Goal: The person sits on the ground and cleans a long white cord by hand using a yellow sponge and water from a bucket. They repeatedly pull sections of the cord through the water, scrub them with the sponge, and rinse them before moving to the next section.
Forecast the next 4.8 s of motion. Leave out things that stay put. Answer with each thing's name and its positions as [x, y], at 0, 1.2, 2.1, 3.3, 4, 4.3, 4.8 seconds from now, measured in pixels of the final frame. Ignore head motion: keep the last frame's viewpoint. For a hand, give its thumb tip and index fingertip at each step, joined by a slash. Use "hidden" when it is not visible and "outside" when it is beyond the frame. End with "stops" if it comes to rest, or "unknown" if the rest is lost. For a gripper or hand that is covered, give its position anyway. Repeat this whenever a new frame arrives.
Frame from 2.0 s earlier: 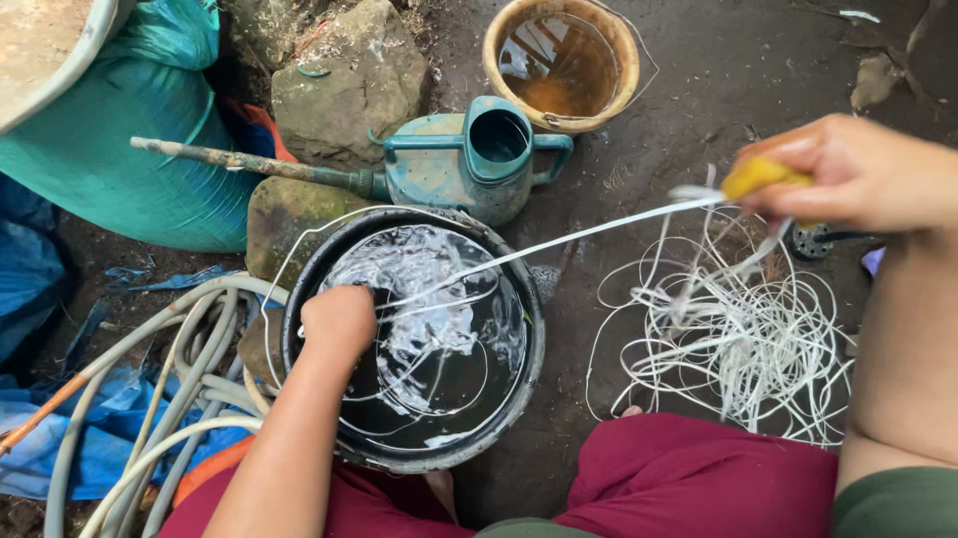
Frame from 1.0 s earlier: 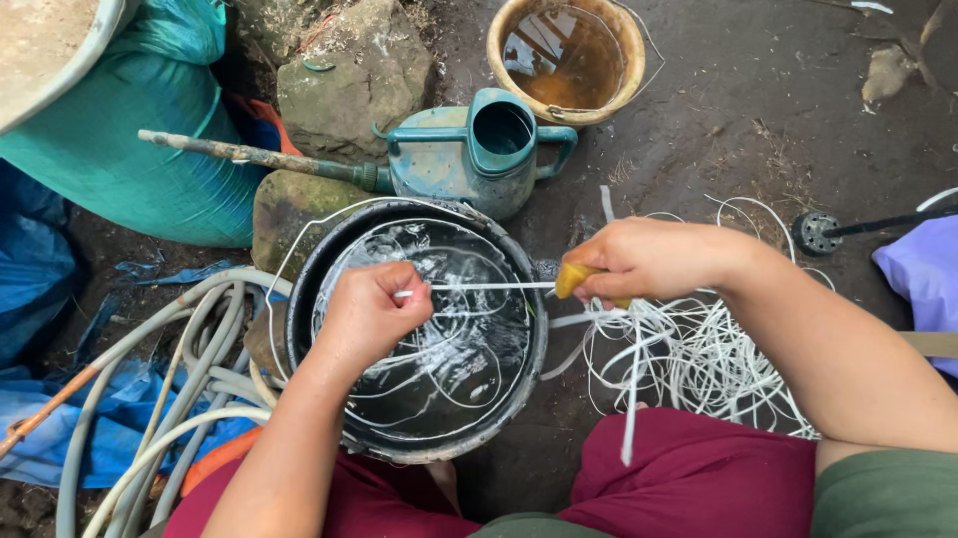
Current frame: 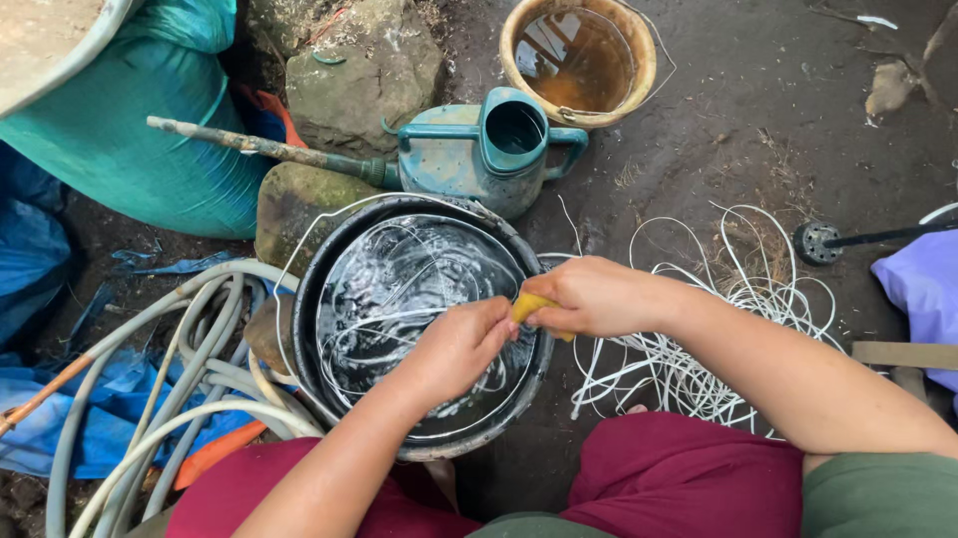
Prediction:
yellow sponge: [534, 309] [777, 238] [603, 263] [687, 235] [579, 244] [529, 298] [637, 186]
long white cord: [629, 344] [626, 322] [618, 327] [617, 324] [607, 329] [610, 348] [605, 322]
left hand: [516, 328]/[510, 330] [381, 294]/[394, 298] [325, 263]/[331, 273] [209, 242]/[218, 260] [390, 288]/[392, 294] [443, 302]/[446, 319] [402, 288]/[397, 311]
right hand: [540, 321]/[531, 320] [793, 245]/[797, 241] [594, 288]/[590, 285] [693, 260]/[689, 261] [539, 276]/[543, 236] [481, 298]/[486, 285] [600, 210]/[601, 195]

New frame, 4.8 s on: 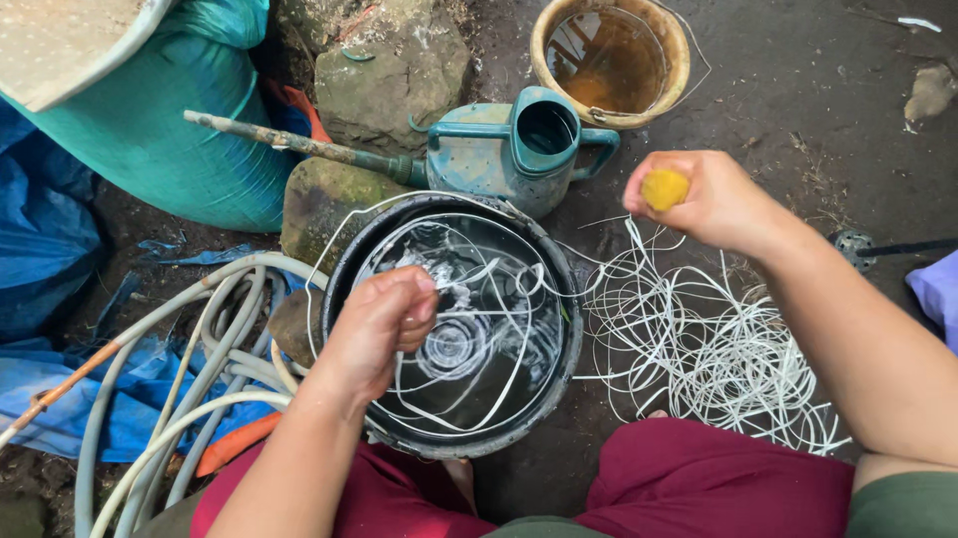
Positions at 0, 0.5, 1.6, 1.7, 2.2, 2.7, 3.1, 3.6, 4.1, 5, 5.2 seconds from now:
yellow sponge: [665, 188] [533, 314] [651, 190] [679, 175] [632, 232] [563, 323] [593, 255] [567, 289] [564, 327] [506, 317] [513, 317]
long white cord: [629, 326] [647, 307] [635, 331] [636, 331] [649, 330] [635, 356] [637, 339] [637, 345] [661, 310] stops
left hand: [423, 284]/[418, 307] [466, 292]/[459, 320] [416, 273]/[405, 295] [415, 275]/[406, 293] [414, 296]/[408, 270] [525, 327]/[525, 323] [505, 324]/[526, 324] [492, 331]/[498, 332] [511, 316]/[512, 341] [490, 319]/[516, 315] [499, 321]/[496, 319]
right hand: [626, 212]/[626, 196] [540, 351]/[508, 268] [666, 186]/[652, 188] [691, 170]/[686, 166] [644, 238]/[637, 227] [543, 330]/[546, 346] [575, 288]/[555, 265] [553, 321]/[541, 309] [536, 328]/[539, 304] [521, 341]/[479, 273] [530, 321]/[504, 292]

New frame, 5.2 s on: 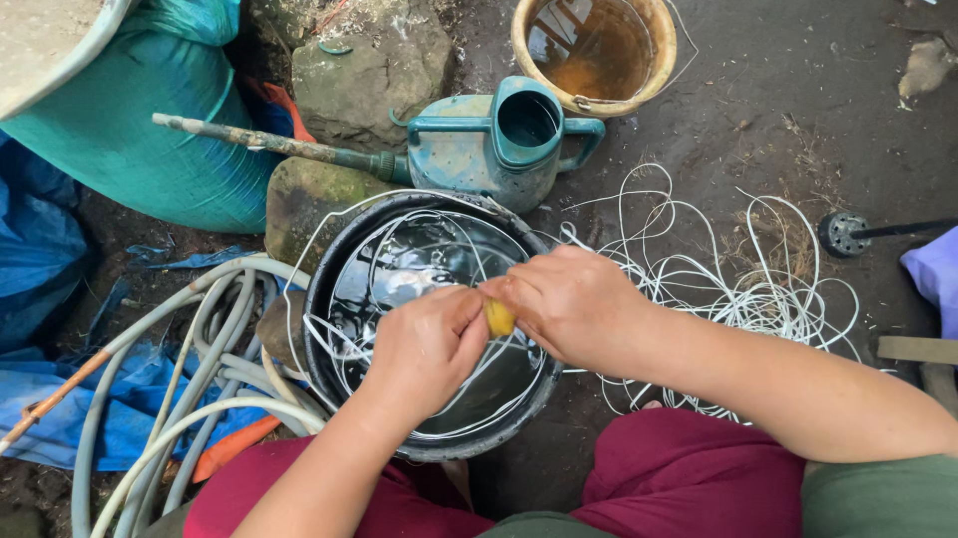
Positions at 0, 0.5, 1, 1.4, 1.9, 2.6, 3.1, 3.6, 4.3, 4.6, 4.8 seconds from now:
yellow sponge: [498, 315] [581, 233] [745, 107] [655, 189] [543, 317] [649, 183] [546, 314] [569, 280] [667, 222] [693, 224] [680, 242]
long white cord: [651, 299] [633, 327] [644, 314] [643, 315] [632, 359] [638, 319] [638, 359] [633, 339] [634, 327] stops
left hand: [485, 320]/[482, 318] [420, 278]/[418, 289] [362, 263]/[356, 276] [398, 314]/[389, 239] [503, 324]/[500, 325] [386, 270]/[386, 286] [514, 336]/[515, 325] [498, 310]/[514, 338] [503, 318]/[490, 357] [500, 312]/[504, 330] [473, 321]/[476, 338]
right hand: [516, 319]/[489, 291] [601, 216]/[590, 212] [769, 109]/[769, 104] [668, 195]/[657, 184] [551, 336]/[541, 318] [655, 197]/[643, 185] [559, 330]/[544, 311] [555, 319]/[525, 276] [606, 245]/[603, 220] [644, 242]/[650, 228] [633, 235]/[647, 225]

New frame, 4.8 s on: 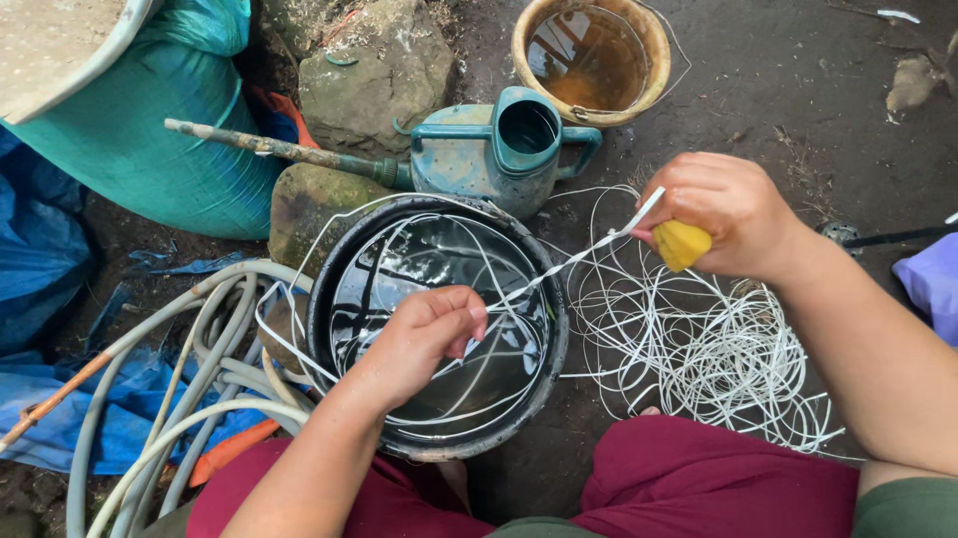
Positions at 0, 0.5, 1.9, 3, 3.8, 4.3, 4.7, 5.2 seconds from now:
yellow sponge: [681, 244] [693, 167] [476, 333] [492, 289] [696, 122] [558, 284] [593, 230] [552, 291]
long white cord: [629, 329] [628, 330] [620, 308] [623, 347] [634, 325] [632, 350] [628, 329] [630, 336]
left hand: [475, 320]/[477, 336] [463, 299]/[474, 330] [447, 303]/[428, 299] [470, 295]/[467, 296] [402, 282]/[396, 285] [497, 320]/[504, 259] [482, 298]/[474, 318] [482, 295]/[484, 326]
right hand: [635, 237]/[648, 226] [651, 193]/[644, 170] [489, 339]/[481, 326] [506, 275]/[494, 262] [719, 121]/[712, 112] [576, 298]/[575, 277] [591, 244]/[546, 244] [543, 310]/[520, 279]

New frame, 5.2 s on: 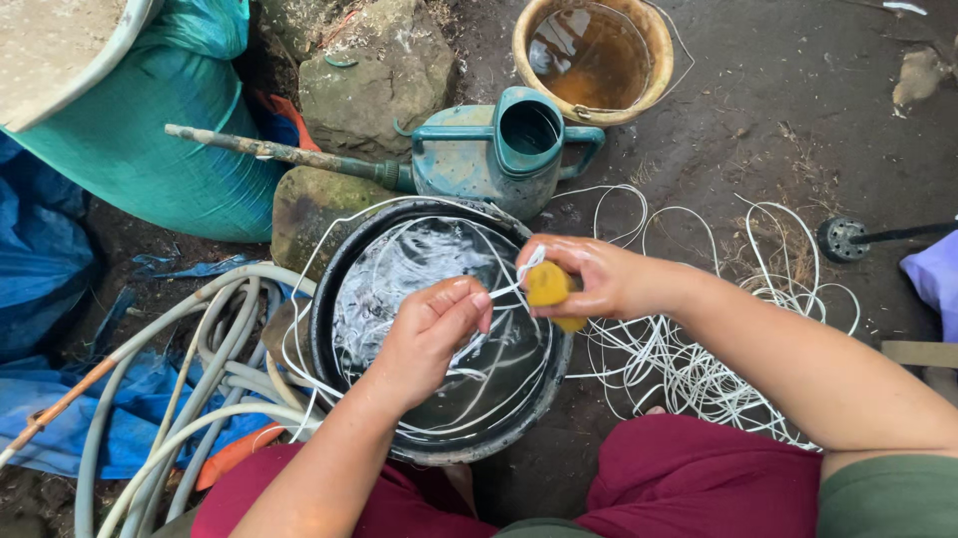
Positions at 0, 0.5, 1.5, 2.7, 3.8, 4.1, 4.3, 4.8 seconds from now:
yellow sponge: [551, 291] [648, 177] [492, 328] [514, 293] [497, 288] [612, 174] [699, 122] [719, 118]
long white cord: [629, 336] [631, 327] [658, 302] [635, 352] [630, 356] [639, 329] [634, 323] [650, 317]
left hand: [480, 297]/[483, 327] [491, 307]/[468, 338] [473, 331]/[481, 330] [471, 291]/[456, 325] [471, 289]/[469, 316] [299, 229]/[303, 267] [269, 231]/[275, 265] [436, 316]/[406, 256]
right hand: [542, 311]/[519, 280] [603, 172]/[634, 162] [517, 352]/[472, 299] [518, 299]/[490, 281] [511, 298]/[504, 274] [625, 175]/[626, 168] [711, 129]/[728, 125] [711, 126]/[703, 127]

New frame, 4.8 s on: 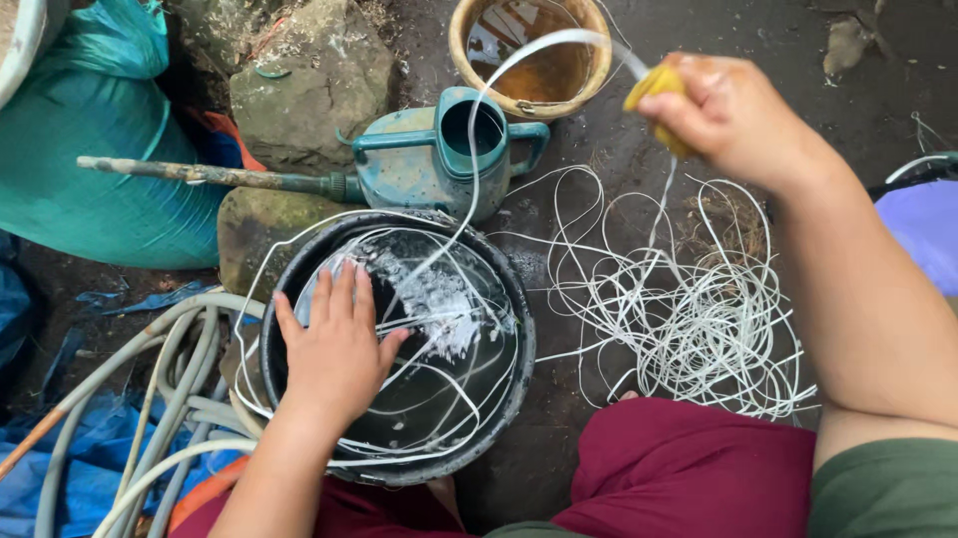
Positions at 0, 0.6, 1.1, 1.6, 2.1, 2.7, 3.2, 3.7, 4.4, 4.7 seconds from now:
yellow sponge: [662, 102] [507, 317] [642, 184] [799, 91] [585, 248] [520, 311] [578, 270] [500, 303] [505, 322] [606, 208]
long white cord: [614, 306] [627, 350] [616, 317] [620, 310] [608, 320] [595, 340] [593, 331] [582, 341] [561, 373] [563, 334]
left hand: [400, 326]/[362, 268] [473, 338]/[452, 346] [275, 272]/[259, 310] [268, 271]/[246, 313] [447, 341]/[414, 254] [354, 330]/[330, 358] [318, 378]/[298, 389] [459, 362]/[454, 344] [432, 359]/[425, 355] [378, 346]/[382, 345]
right hand: [654, 110]/[648, 111] [505, 339]/[518, 320] [640, 198]/[627, 201] [777, 93]/[769, 101] [582, 273]/[578, 263] [514, 320]/[510, 321] [566, 284]/[571, 284] [490, 309]/[485, 305] [486, 361]/[485, 341] [591, 263]/[568, 238]

